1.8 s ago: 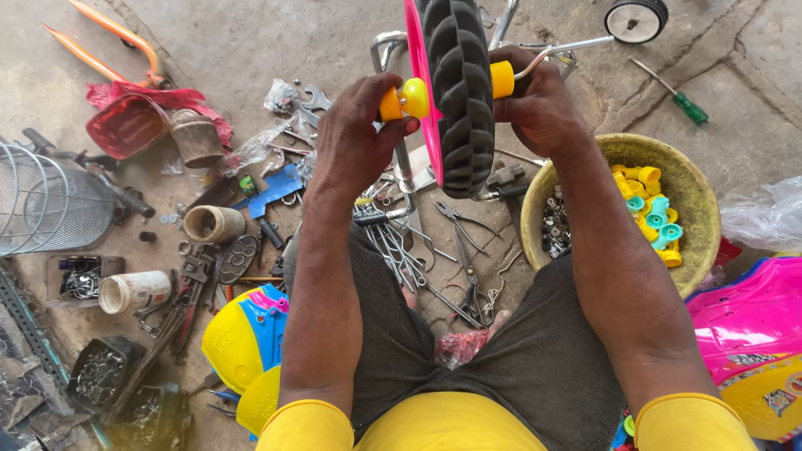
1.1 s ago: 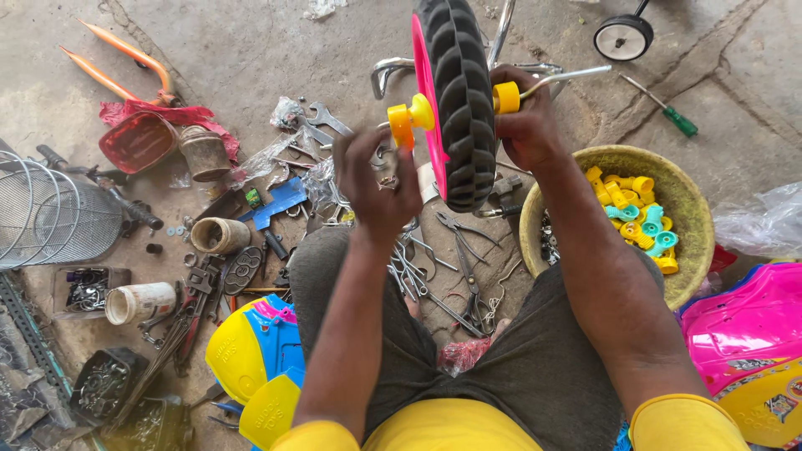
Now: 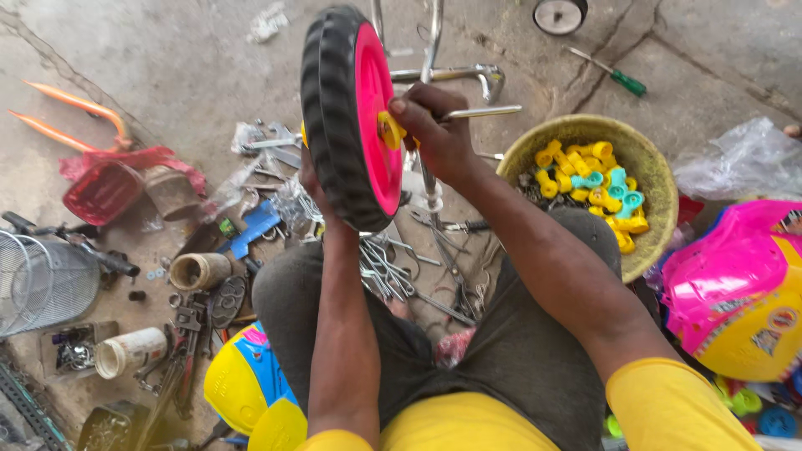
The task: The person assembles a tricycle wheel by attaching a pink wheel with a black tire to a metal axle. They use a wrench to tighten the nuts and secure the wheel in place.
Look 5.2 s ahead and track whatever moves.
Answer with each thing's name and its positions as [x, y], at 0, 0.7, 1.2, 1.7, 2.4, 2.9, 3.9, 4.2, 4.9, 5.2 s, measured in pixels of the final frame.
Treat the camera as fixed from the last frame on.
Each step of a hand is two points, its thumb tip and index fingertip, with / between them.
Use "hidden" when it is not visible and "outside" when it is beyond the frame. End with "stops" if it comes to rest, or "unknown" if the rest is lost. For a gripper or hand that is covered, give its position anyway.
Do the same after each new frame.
pink wheel with black tire and crank axle: [351, 119] [355, 128] [454, 160] [569, 173] [512, 153] [510, 125] [520, 139] [528, 146] [555, 147] [553, 147]
yellow plastic axle bracket: [305, 134] [307, 143] hidden hidden hidden hidden hidden [478, 141] [506, 138] [504, 139]
yellow plastic axle bracket: [392, 129] [420, 140] [557, 179] [702, 223] [742, 209] outside hidden hidden [761, 233] [757, 238]
left hand: [344, 147]/[334, 128] [311, 142]/[326, 126] [428, 181]/[450, 173] [539, 159]/[569, 152] [475, 122]/[513, 108] [483, 111]/[518, 101] [462, 142]/[488, 132] [491, 140]/[503, 151] [521, 142]/[528, 137] [519, 145]/[526, 146]
right hand: [390, 96]/[392, 116] [405, 97]/[400, 110] [512, 174]/[520, 167] [669, 246]/[711, 193] [706, 236]/[767, 169] outside [540, 184]/[544, 182] [575, 176]/[577, 174] outside [801, 204]/outside

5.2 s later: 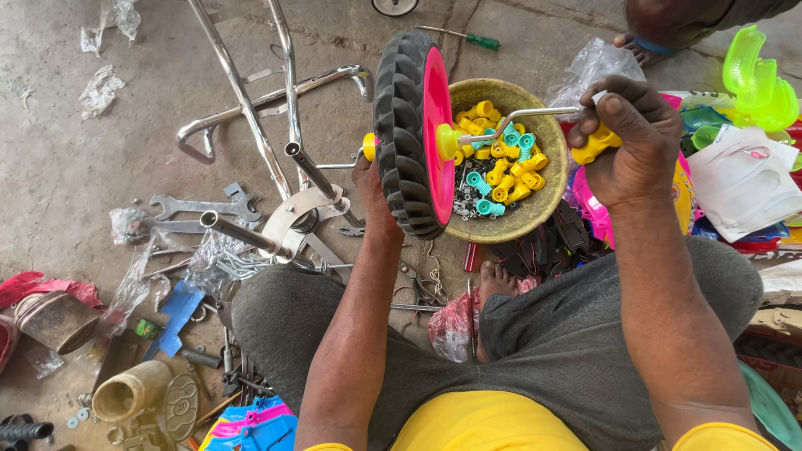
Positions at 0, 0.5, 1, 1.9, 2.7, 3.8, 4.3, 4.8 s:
pink wheel with black tire and crank axle: [415, 135] [434, 137] [444, 143] [448, 145] [458, 149] [446, 147] [445, 149] [437, 143]
yellow plastic axle bracket: [370, 147] [388, 147] hidden hidden [415, 157] [402, 157] [403, 160] [395, 156]
yellow plastic axle bracket: [597, 143] [555, 159] [531, 160] [579, 158] [615, 144] [540, 137] [524, 141] [497, 141]
small white plastic bushing: [600, 98] [552, 126] [511, 151] [501, 150] [507, 158] [499, 153] [494, 147] [481, 142]
left hand: [385, 146]/[392, 144] [405, 150]/[412, 144] [407, 152]/[426, 150] [404, 161]/[419, 149] [427, 153]/[438, 147] [413, 152]/[423, 148] [417, 147]/[424, 149] [410, 147]/[421, 145]
right hand: [610, 103]/[613, 89] [553, 116]/[574, 102] [493, 171]/[495, 137] [597, 128]/[573, 120] [664, 83]/[600, 96] [547, 156]/[541, 117] [525, 158]/[520, 132] [506, 157]/[495, 122]

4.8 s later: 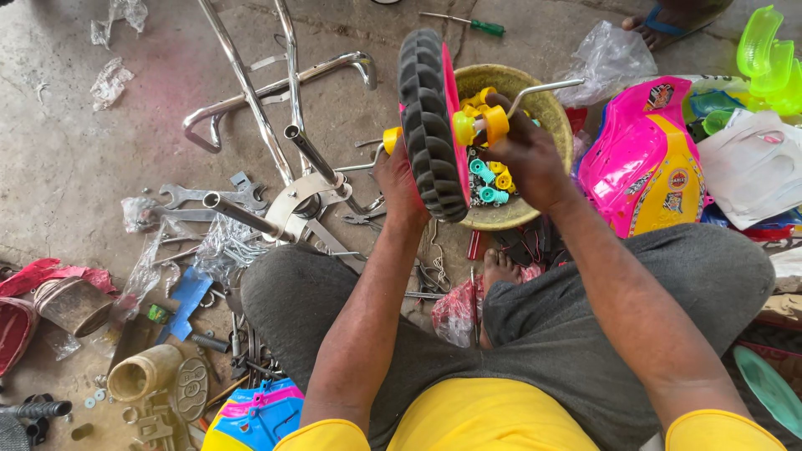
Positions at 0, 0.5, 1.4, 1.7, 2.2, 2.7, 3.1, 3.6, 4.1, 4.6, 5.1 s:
pink wheel with black tire and crank axle: [434, 127] [445, 123] [509, 226] [492, 276] [494, 310] [471, 200] [456, 174] [457, 164] [427, 150] [433, 153] [423, 152]
yellow plastic axle bracket: [391, 140] [398, 137] [502, 282] [492, 326] [510, 355] [496, 235] [497, 200] [546, 197] [569, 186] [510, 173] [506, 162]
yellow plastic axle bracket: [495, 124] [493, 128] [491, 177] [472, 224] [462, 272] [419, 175] [405, 161] [406, 150] [376, 148] hidden hidden
small white plastic bushing: [479, 125] hidden hidden hidden hidden [430, 184] [416, 167] [414, 155] hidden hidden hidden
left hand: [406, 131]/[418, 129] [372, 127]/[407, 105] [376, 213]/[385, 199] [464, 218]/[471, 201] [469, 248]/[475, 257] [385, 145]/[427, 164] [364, 135]/[413, 147] [367, 127]/[416, 139] [348, 138]/[396, 130] [355, 139]/[405, 124] [348, 142]/[398, 114]
right hand: [503, 140]/[493, 105] [510, 127]/[496, 107] [497, 141]/[485, 162] [462, 196]/[459, 211] [450, 223]/[457, 217] [577, 158]/[550, 153] [493, 223]/[504, 177] [543, 204]/[541, 172] [559, 183]/[555, 149] [471, 202]/[473, 152] [467, 181]/[474, 152]

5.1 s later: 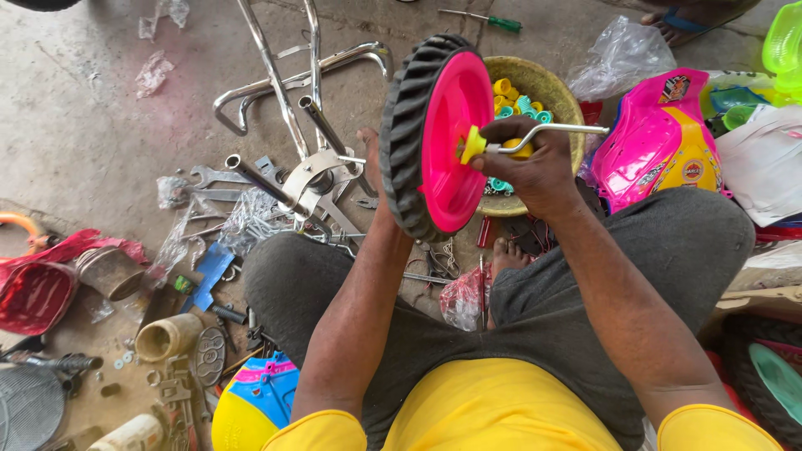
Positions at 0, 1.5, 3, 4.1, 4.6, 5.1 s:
pink wheel with black tire and crank axle: [437, 138] hidden hidden hidden [441, 116] [445, 113]
yellow plastic axle bracket: [518, 148] hidden [577, 118] [590, 115] [593, 94] [589, 96]
right hand: [479, 165]/[486, 137] [498, 190]/[490, 191] [613, 73]/[610, 70] [618, 91]/[604, 94] [571, 108]/[604, 70] [562, 117]/[592, 81]

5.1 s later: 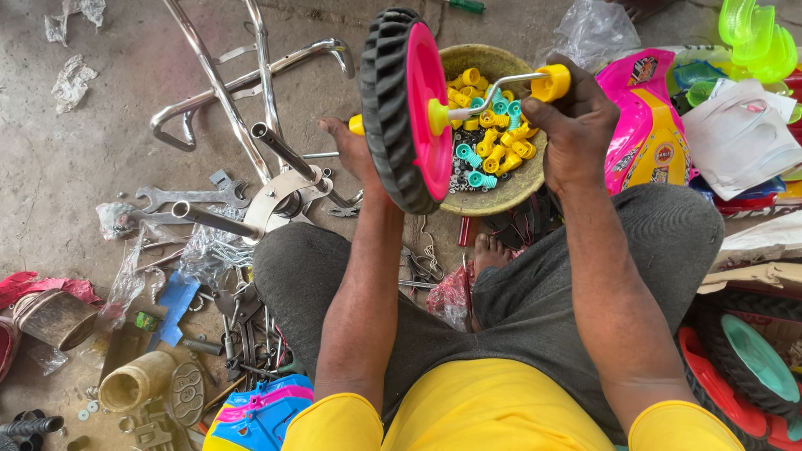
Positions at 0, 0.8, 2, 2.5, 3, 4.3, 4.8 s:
pink wheel with black tire and crank axle: [406, 111] [417, 113] [283, 118] [147, 166] [160, 168] [182, 166] [185, 173]
yellow plastic axle bracket: [549, 84] [559, 87] [346, 83] [199, 97] [192, 125] [215, 128] [233, 132]
yellow plastic axle bracket: [357, 125] [370, 126] [247, 156] [118, 215] [116, 223] [154, 224] [159, 221]
small white plastic bushing: hidden [381, 127] [242, 145] [182, 178] [126, 209] [157, 209] hidden
small white plastic bushing: [459, 114] [468, 118] [330, 91] [186, 109] [180, 135] [205, 136] [220, 140]
left hand: [322, 126]/[370, 116] [326, 125]/[377, 109] [198, 156]/[264, 139] [96, 231]/[137, 209] [133, 226]/[117, 206] [180, 230]/[174, 217] [185, 229]/[174, 213]
right hand: [524, 108]/[550, 68] [532, 97]/[564, 56] [360, 116]/[348, 77] [219, 131]/[195, 96] [206, 151]/[185, 131] [227, 163]/[203, 137] [245, 156]/[216, 129]

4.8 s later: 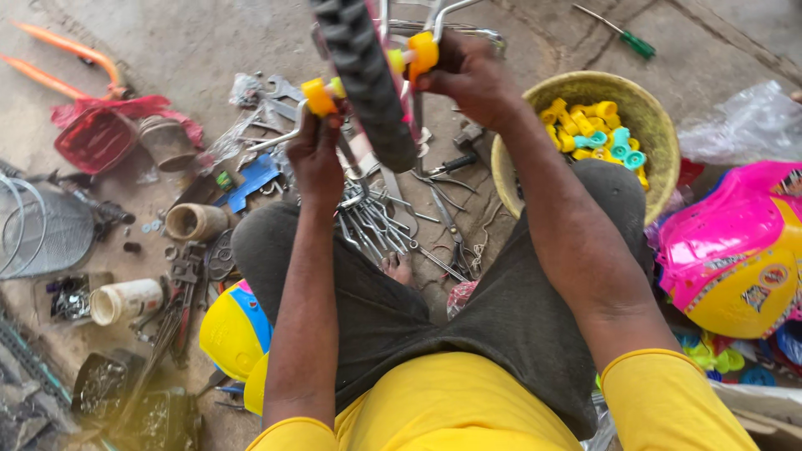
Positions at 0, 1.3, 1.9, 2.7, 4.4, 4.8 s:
pink wheel with black tire and crank axle: [363, 69] [363, 68] [377, 65] [380, 87] [378, 8] outside
yellow plastic axle bracket: [422, 55] [412, 61] [421, 54] [422, 83] hidden hidden
yellow plastic axle bracket: [318, 98] [319, 103] [331, 97] hidden [308, 16] hidden
chrome tricycle frame with fork: [353, 160] [353, 160] [353, 160] [353, 160] [357, 93] [352, 101]
left hand: [334, 116]/[332, 98] [321, 111]/[299, 78] [340, 90]/[329, 74] [342, 100]/[337, 76] [303, 45]/[327, 41] [303, 63]/[327, 73]
right hand: [419, 82]/[410, 45] [428, 45]/[407, 35] [424, 28]/[402, 36] [427, 54]/[410, 73] unknown

